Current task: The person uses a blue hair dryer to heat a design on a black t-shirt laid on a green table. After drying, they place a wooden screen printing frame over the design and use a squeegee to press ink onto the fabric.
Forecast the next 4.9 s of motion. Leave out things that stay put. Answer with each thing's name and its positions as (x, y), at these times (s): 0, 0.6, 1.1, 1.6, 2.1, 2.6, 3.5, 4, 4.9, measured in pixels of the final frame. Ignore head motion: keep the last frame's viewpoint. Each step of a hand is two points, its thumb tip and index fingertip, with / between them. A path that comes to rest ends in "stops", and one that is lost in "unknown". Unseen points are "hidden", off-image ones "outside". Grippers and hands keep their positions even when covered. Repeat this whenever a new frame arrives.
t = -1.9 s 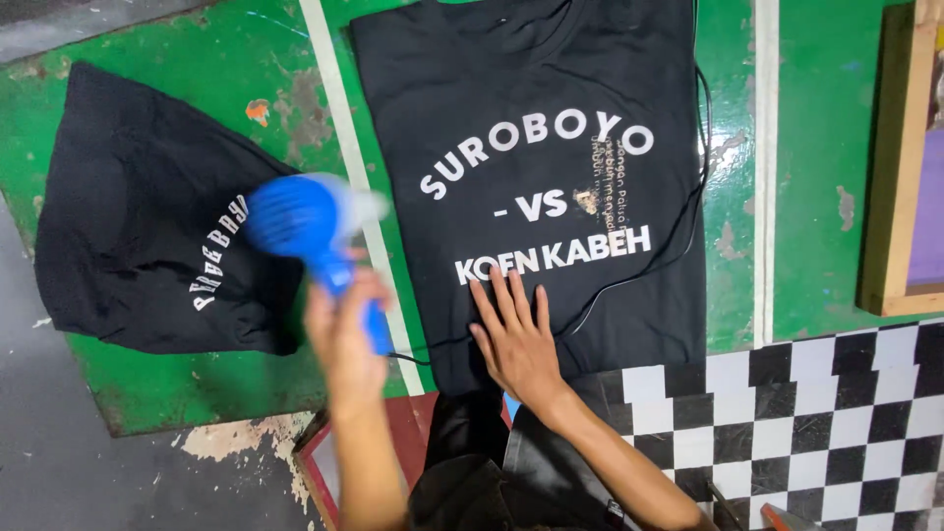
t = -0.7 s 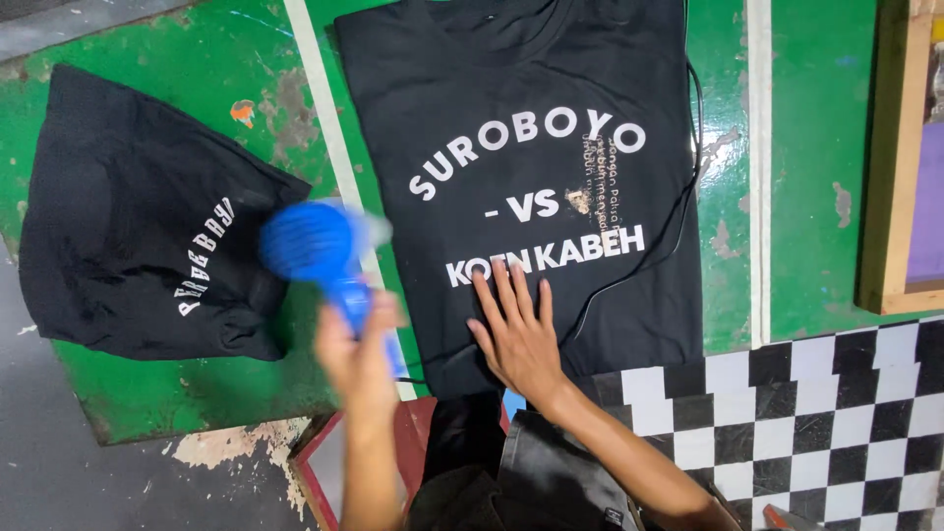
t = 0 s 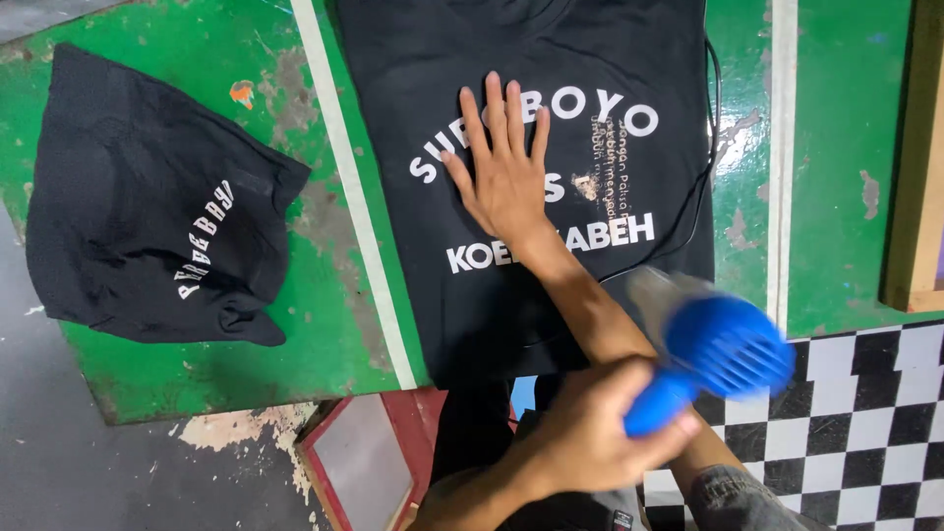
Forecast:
blue and white hair dryer: (705, 351) (244, 254) (616, 305) (529, 256) (330, 246) (803, 403) (684, 286) (436, 200) (845, 394)
left hand: (682, 421)/(662, 391) (328, 281)/(309, 268) (621, 382)/(603, 362) (548, 332)/(531, 308) (404, 284)/(384, 262) (741, 458)/(747, 421) (668, 379)/(652, 353) (487, 272)/(481, 274) (783, 457)/(776, 420)
right hand: (442, 155)/(464, 95) (489, 325)/(505, 273) (463, 184)/(492, 123) (515, 248)/(540, 187) (523, 238)/(559, 182) (504, 126)/(543, 65) (534, 154)/(572, 98) (570, 249)/(601, 198) (567, 122)/(608, 66)

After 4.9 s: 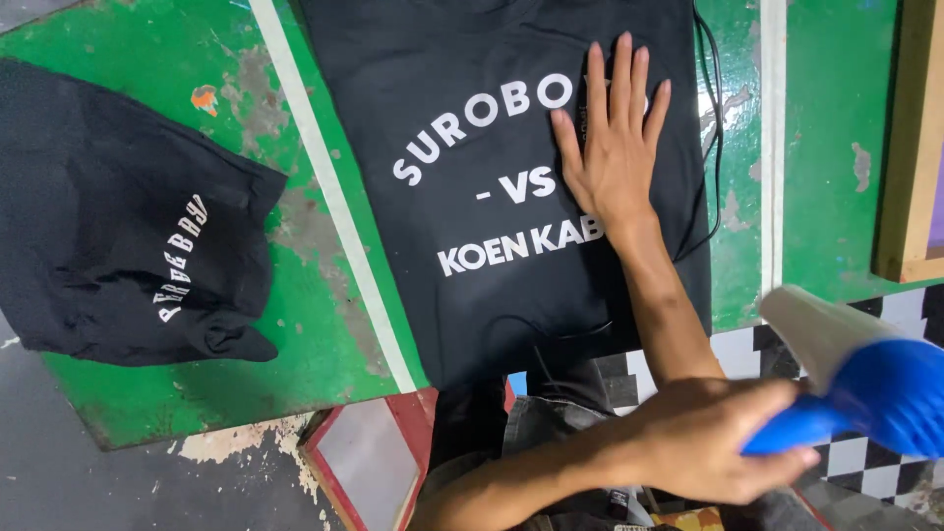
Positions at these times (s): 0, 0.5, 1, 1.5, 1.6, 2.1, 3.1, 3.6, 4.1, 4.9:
blue and white hair dryer: (858, 383) (218, 247) (806, 359) (434, 220) (290, 242) (689, 287) (285, 312) (680, 272) (807, 32) outside
left hand: (796, 452)/(787, 411) (271, 262)/(274, 252) (766, 437)/(737, 408) (477, 281)/(475, 273) (359, 276)/(354, 264) (678, 359)/(658, 330) (343, 304)/(335, 290) (585, 267)/(568, 253) (729, 57)/(684, 57) outside
right hand: (558, 112)/(597, 51) (583, 282)/(617, 230) (526, 135)/(564, 71) (542, 237)/(568, 180) (555, 273)/(580, 218) (506, 163)/(542, 98) (574, 347)/(582, 296) (752, 355)/(788, 320) outside outside

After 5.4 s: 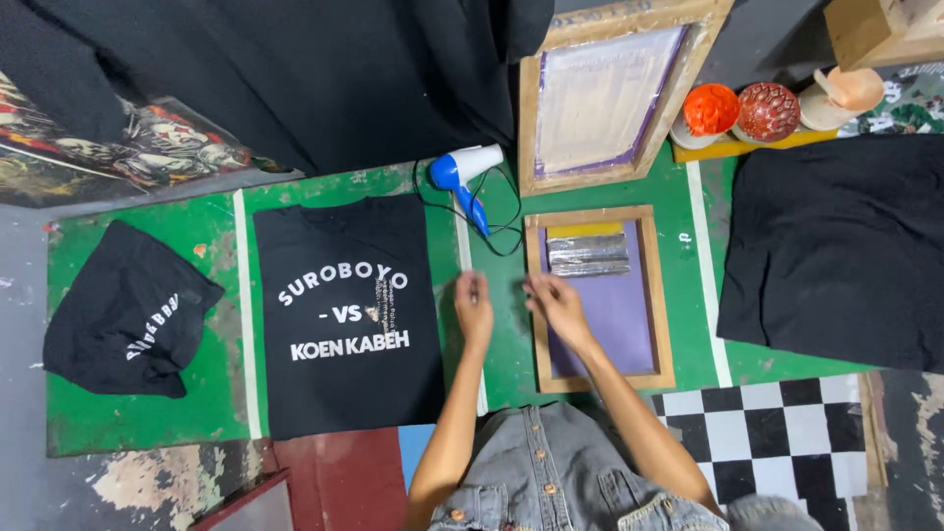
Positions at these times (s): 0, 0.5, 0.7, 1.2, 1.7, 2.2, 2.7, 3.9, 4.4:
wooden screen printing frame with purple mesh: (599, 299) (599, 299) (599, 299) (583, 301) (577, 311) (519, 313) (344, 339) (328, 322) (327, 321)
squeegee with yellow blade: (587, 249) (587, 249) (587, 249) (587, 249) (587, 249) (587, 249) (587, 249) (587, 249) (335, 278)
left hand: (480, 276)/(472, 273) (510, 332)/(504, 322) (511, 334)/(505, 324) (527, 327)/(513, 317) (528, 323)/(511, 314) (469, 333)/(450, 322) (306, 364)/(290, 359) (297, 337)/(284, 329) (323, 321)/(322, 273)
right hand: (532, 278)/(526, 279) (608, 380)/(599, 380) (615, 386)/(606, 385) (600, 351)/(594, 347) (627, 329)/(645, 311) (577, 335)/(591, 313) (397, 334)/(408, 321) (367, 330)/(387, 320) (365, 324)/(384, 306)

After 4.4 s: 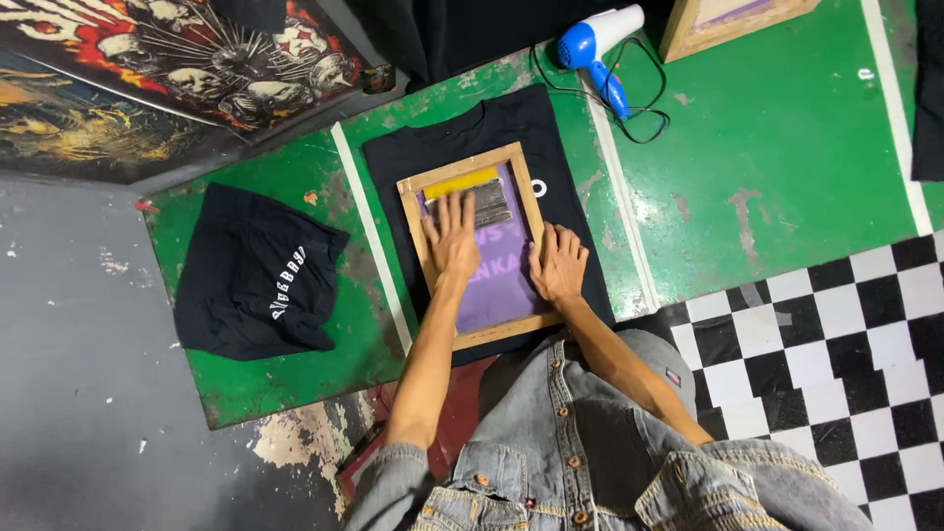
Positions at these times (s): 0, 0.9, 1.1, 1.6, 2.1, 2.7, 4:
squeegee with yellow blade: (468, 201) (454, 185) (461, 195) (497, 316) (478, 248) (462, 224) (462, 214)
left hand: (470, 248)/(466, 196) (461, 217)/(459, 188) (466, 225)/(460, 191) (497, 334)/(493, 298) (483, 262)/(485, 254) (475, 238)/(467, 210) (471, 221)/(468, 208)

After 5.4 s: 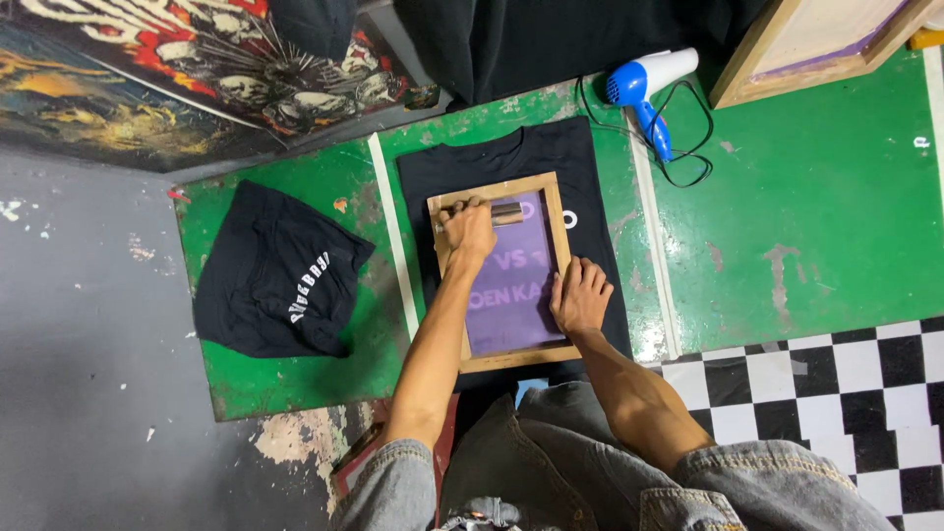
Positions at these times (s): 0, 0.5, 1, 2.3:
squeegee with yellow blade: (481, 215) (504, 340) (504, 332) (499, 351)
left hand: (492, 234)/(487, 211) (512, 358)/(504, 325) (519, 357)/(512, 335) (505, 368)/(503, 337)

